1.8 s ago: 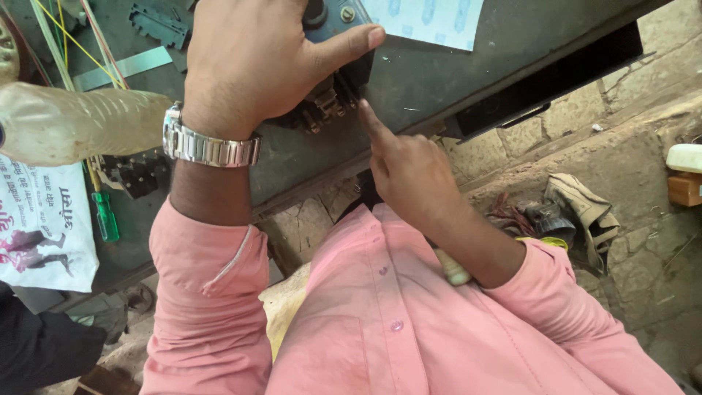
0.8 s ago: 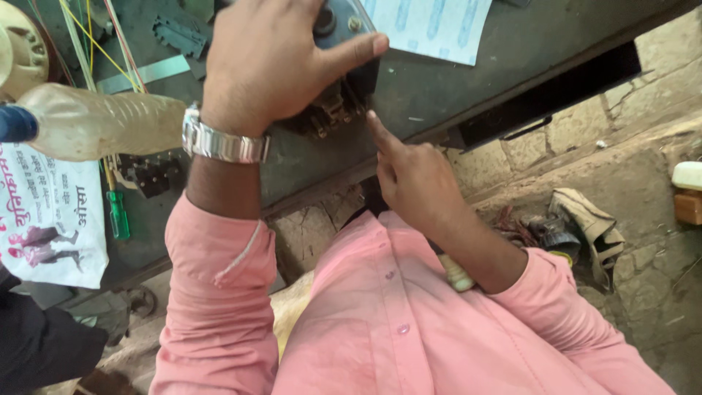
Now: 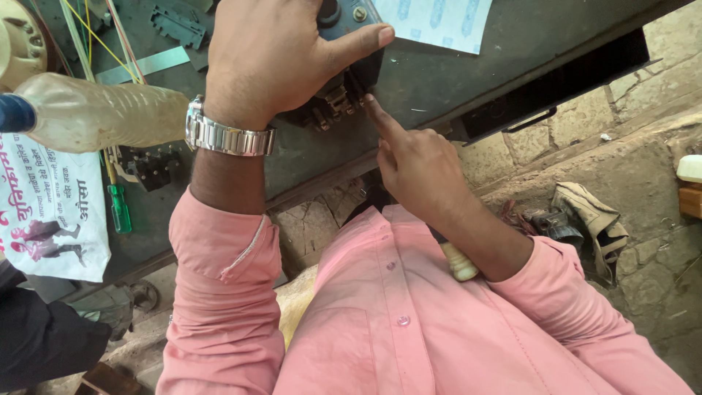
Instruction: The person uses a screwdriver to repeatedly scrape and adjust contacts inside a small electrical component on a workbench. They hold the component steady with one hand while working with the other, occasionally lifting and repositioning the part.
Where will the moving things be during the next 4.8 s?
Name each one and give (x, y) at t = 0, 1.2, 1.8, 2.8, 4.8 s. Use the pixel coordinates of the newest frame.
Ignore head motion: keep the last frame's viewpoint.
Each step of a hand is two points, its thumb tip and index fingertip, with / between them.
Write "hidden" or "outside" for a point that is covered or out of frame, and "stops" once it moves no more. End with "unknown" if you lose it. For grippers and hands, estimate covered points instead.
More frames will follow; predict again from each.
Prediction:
long metal file with cream handle: (411, 189) (415, 194) (416, 196) (429, 203) (412, 196)
black electrical component with blue-grey top: (340, 68) (333, 81) (337, 80) (335, 82) hidden
left hand: (382, 40)/(330, 6) (388, 45)/(321, 21) (389, 41)/outside (396, 51)/outside unknown
right hand: (382, 148)/(372, 93) (382, 148)/(368, 96) (382, 147)/(367, 94) (393, 161)/(378, 109) (383, 152)/(366, 98)

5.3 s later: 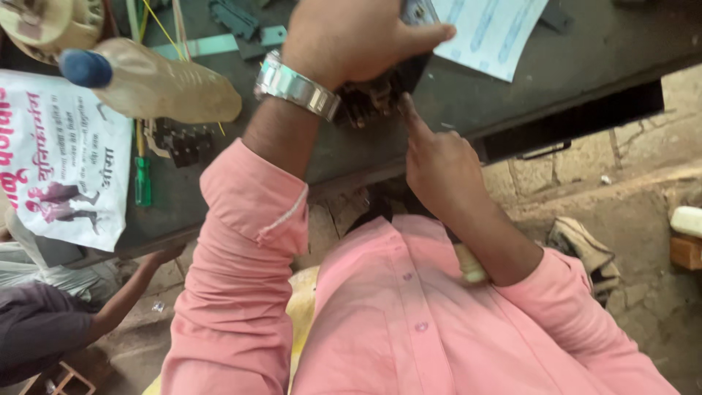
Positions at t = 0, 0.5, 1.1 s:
long metal file with cream handle: (433, 190) (434, 189) (463, 193)
left hand: (436, 42)/(389, 19) (452, 33)/outside (439, 37)/outside
right hand: (412, 147)/(408, 96) (414, 153)/(411, 96) (449, 177)/(442, 121)

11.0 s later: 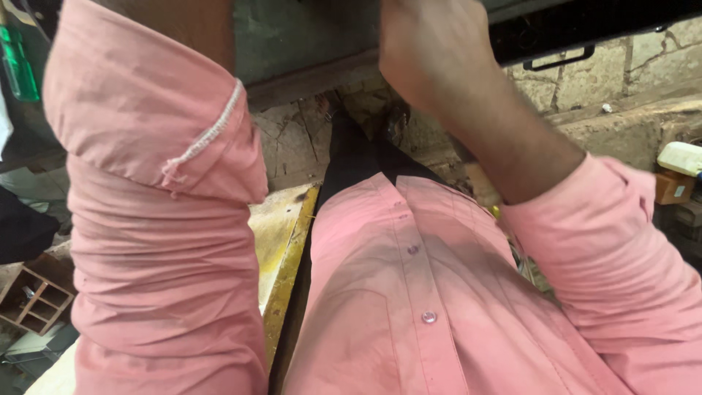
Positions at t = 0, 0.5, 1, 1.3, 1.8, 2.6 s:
long metal file with cream handle: (450, 126) (443, 130) (423, 125) (424, 143) (429, 140) (419, 136)
right hand: (397, 27)/(397, 12) (399, 44)/outside (389, 70)/(398, 10) (389, 75)/(397, 21) stops

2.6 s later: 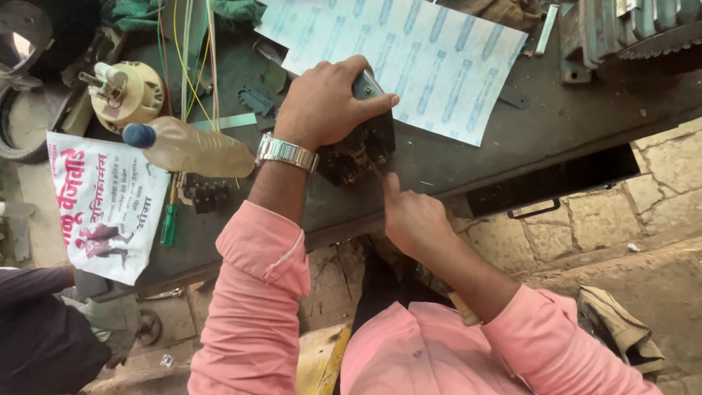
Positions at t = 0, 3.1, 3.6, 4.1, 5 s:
long metal file with cream handle: (417, 239) (412, 218) (416, 227) (423, 233) (415, 228)
black electrical component with blue-grey top: (356, 132) hidden hidden hidden (377, 120)
right hand: (395, 202)/(394, 168) (380, 183)/(389, 172) (383, 184)/(391, 171) (388, 186)/(398, 173) (382, 187)/(379, 161)

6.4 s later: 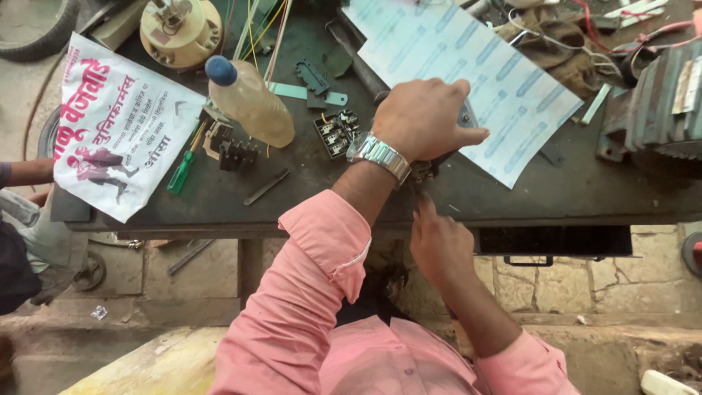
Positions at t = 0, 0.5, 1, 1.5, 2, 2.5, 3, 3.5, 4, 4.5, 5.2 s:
long metal file with cream handle: (437, 263) (442, 266) (438, 269) (440, 274) (443, 279) (436, 266) (448, 268) (443, 258) (441, 253) (440, 252) (447, 257)
right hand: (416, 216)/(425, 196) (420, 220)/(430, 197) (419, 221)/(427, 200) (420, 220)/(429, 195) (423, 231)/(433, 203) (421, 237)/(426, 197) (430, 237)/(428, 193) (430, 230)/(429, 190) (428, 231)/(424, 191) (427, 233)/(424, 192) (430, 240)/(428, 200)

